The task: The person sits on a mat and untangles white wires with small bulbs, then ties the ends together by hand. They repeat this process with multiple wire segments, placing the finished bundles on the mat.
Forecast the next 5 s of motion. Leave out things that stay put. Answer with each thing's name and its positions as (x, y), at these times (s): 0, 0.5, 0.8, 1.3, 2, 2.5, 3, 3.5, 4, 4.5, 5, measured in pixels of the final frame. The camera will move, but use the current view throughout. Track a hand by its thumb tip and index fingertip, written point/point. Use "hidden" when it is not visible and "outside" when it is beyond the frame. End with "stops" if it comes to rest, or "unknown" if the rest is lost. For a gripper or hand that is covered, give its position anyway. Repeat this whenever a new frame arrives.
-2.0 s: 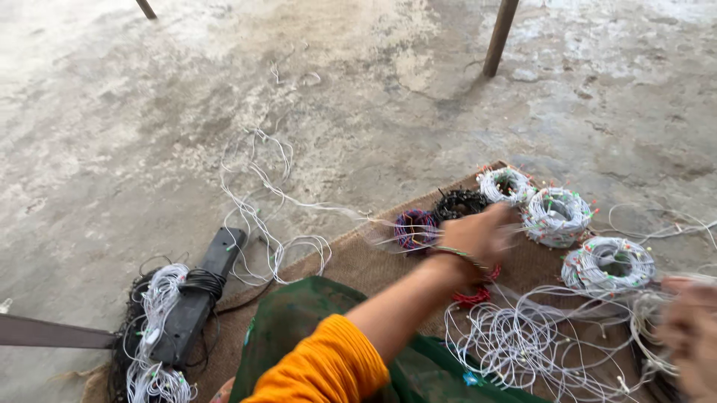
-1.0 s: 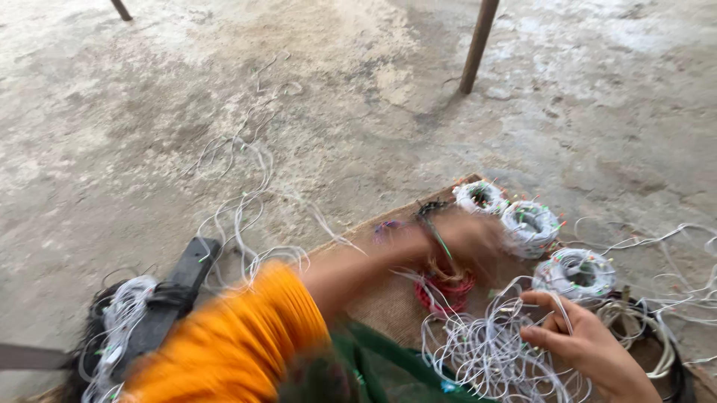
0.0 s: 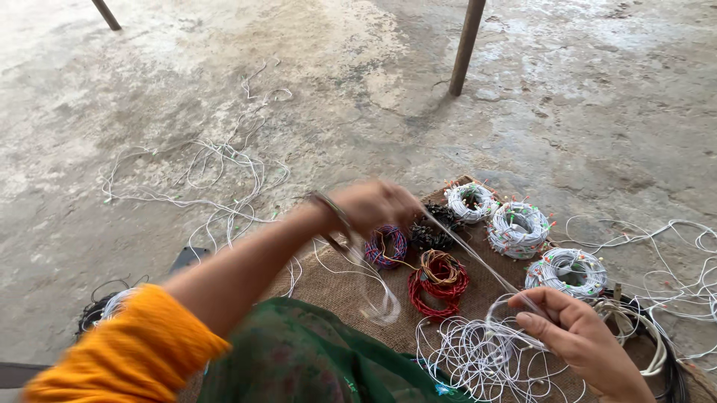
loose white wire string with small bulbs: (487, 313) (467, 301) (463, 328) (463, 271) (436, 253) (423, 254) (432, 298) (482, 309) (473, 289) (434, 262) (460, 308)
left hand: (402, 219)/(415, 225) (292, 146)/(289, 98) (472, 310)/(458, 323) (372, 205)/(365, 229) (299, 145)/(301, 172) (214, 133)/(225, 159) (300, 212)/(285, 177) (471, 300)/(470, 313) (439, 260)/(447, 269) (232, 114)/(221, 146) (400, 244)/(405, 228)
right hand: (521, 316)/(515, 305) (484, 312)/(480, 315) (473, 313)/(467, 319) (511, 307)/(499, 307) (524, 303)/(507, 307) (528, 301)/(512, 306) (504, 304)/(496, 309) (496, 303)/(483, 310) (509, 298)/(490, 297) (515, 311)/(505, 311) (498, 308)/(488, 312)

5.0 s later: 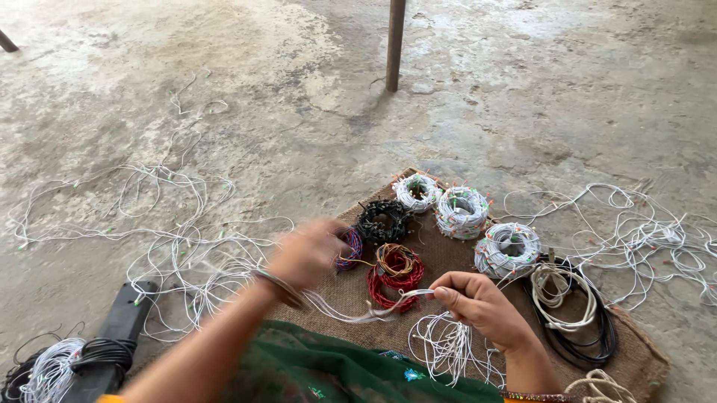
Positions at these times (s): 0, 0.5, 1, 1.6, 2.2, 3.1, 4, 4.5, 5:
loose white wire string with small bulbs: (403, 297) (408, 274) (368, 262) (401, 291) (395, 280) (391, 288) (384, 252) (427, 283) (428, 280)
left hand: (340, 245)/(344, 229) (368, 251)/(375, 265) (237, 215)/(241, 231) (389, 287)/(387, 291) (378, 279)/(378, 281) (372, 275)/(375, 279) (222, 211)/(229, 221) (358, 284)/(354, 249) (404, 327)/(406, 276)
right hand: (436, 291)/(429, 296) (441, 285)/(436, 287) (441, 295)/(440, 292) (408, 297)/(403, 301) (416, 275)/(411, 272) (397, 291)/(397, 245) (478, 274)/(476, 282) (469, 271)/(462, 278) (479, 258)/(470, 268)

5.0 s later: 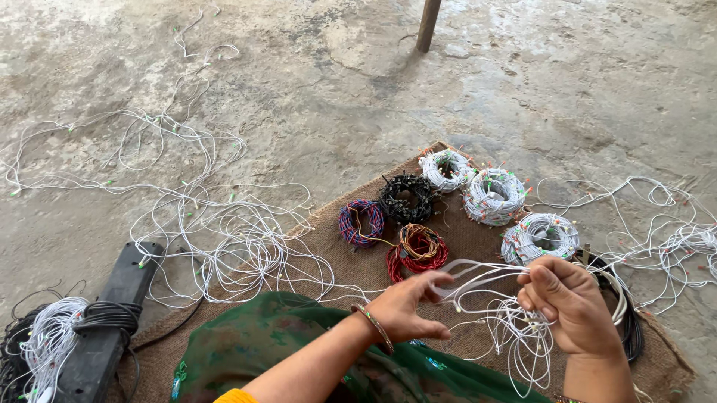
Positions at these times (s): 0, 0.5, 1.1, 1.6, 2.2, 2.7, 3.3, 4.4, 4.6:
loose white wire string with small bulbs: (476, 285) (477, 280) (447, 267) (414, 262) (458, 287) (450, 262) (461, 277) (444, 251) (440, 247)
left hand: (449, 337)/(450, 278) (434, 302)/(434, 302) (342, 205)/(349, 217) (230, 180)/(240, 188) (273, 198)/(270, 204) (282, 264)/(277, 257) (442, 325)/(436, 267) (378, 232)/(376, 242) (375, 227)/(377, 236)
right hand: (542, 270)/(528, 279) (565, 273)/(550, 279) (504, 311)/(500, 304) (509, 323)/(508, 318) (542, 304)/(535, 301) (580, 260)/(582, 256) (488, 280)/(481, 273) (533, 273)/(530, 267) (530, 273)/(526, 265)

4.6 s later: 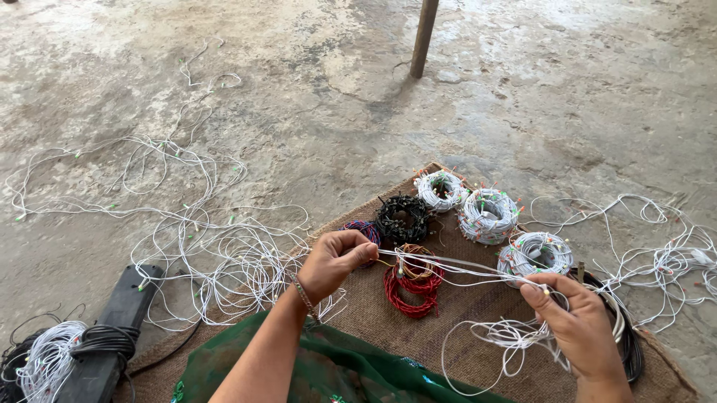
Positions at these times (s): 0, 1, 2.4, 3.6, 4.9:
loose white wire string with small bulbs: (437, 265) (444, 273) (441, 291) (417, 324) (424, 294)
left hand: (373, 247)/(376, 255) (395, 266)/(396, 268) (380, 251)/(375, 275) (423, 285)/(417, 297) (406, 282)/(409, 283)
right hand: (527, 290)/(523, 282) (537, 286)/(529, 278) (491, 302)/(497, 293) (391, 346)/(405, 290) (440, 317)/(439, 292)

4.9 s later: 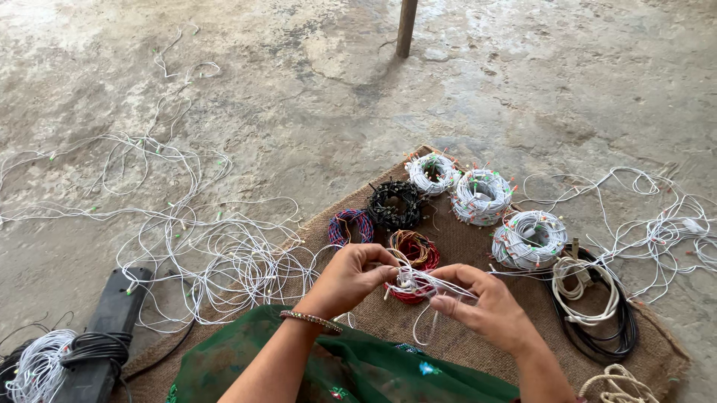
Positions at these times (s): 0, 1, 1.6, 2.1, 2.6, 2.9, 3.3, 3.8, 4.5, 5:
loose white wire string with small bulbs: (414, 282) (441, 311) (429, 266) (437, 286) (417, 281) (408, 287) (415, 272) (449, 277) (411, 284) (410, 288)
left hand: (396, 271)/(399, 272) (419, 311)/(423, 315) (410, 258)/(416, 270) (419, 275)/(414, 276) (408, 270)/(403, 276) (402, 263)/(400, 271) (382, 244)/(385, 252) (360, 230)/(365, 235) (408, 263)/(408, 267) (408, 291)/(405, 286)
right hand: (432, 305)/(430, 280) (447, 273)/(450, 250) (428, 291)/(422, 286) (458, 277)/(450, 267) (415, 300)/(420, 285) (420, 291)/(416, 285) (475, 269)/(468, 260) (604, 248)/(609, 241) (426, 284)/(420, 279) (417, 289)/(417, 286)

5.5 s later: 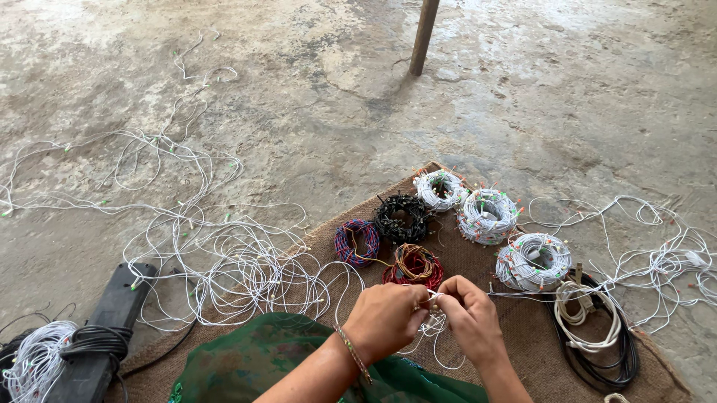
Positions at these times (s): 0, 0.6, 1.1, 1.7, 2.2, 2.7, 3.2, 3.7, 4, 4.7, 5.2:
loose white wire string with small bulbs: (431, 305) (426, 308) (424, 297) (429, 296) (435, 295) (463, 266) (410, 277) (434, 283) (428, 293) (434, 307) (427, 296)
left hand: (425, 314)/(422, 310) (418, 324)/(420, 319) (413, 285)/(413, 282) (414, 285)/(418, 277) (401, 263)/(406, 276) (382, 244)/(388, 256) (384, 257)/(388, 268) (414, 287)/(413, 282) (418, 280)/(422, 286) (422, 304)/(435, 300) (414, 300)/(411, 294)
right hand: (443, 294)/(439, 303) (432, 299)/(432, 306) (439, 292)/(449, 271) (450, 286)/(446, 285) (457, 297)/(454, 301) (563, 271)/(549, 273) (492, 296)/(507, 265) (466, 285)/(456, 283) (438, 304)/(436, 302) (448, 294)/(443, 299) (443, 295)/(438, 299)

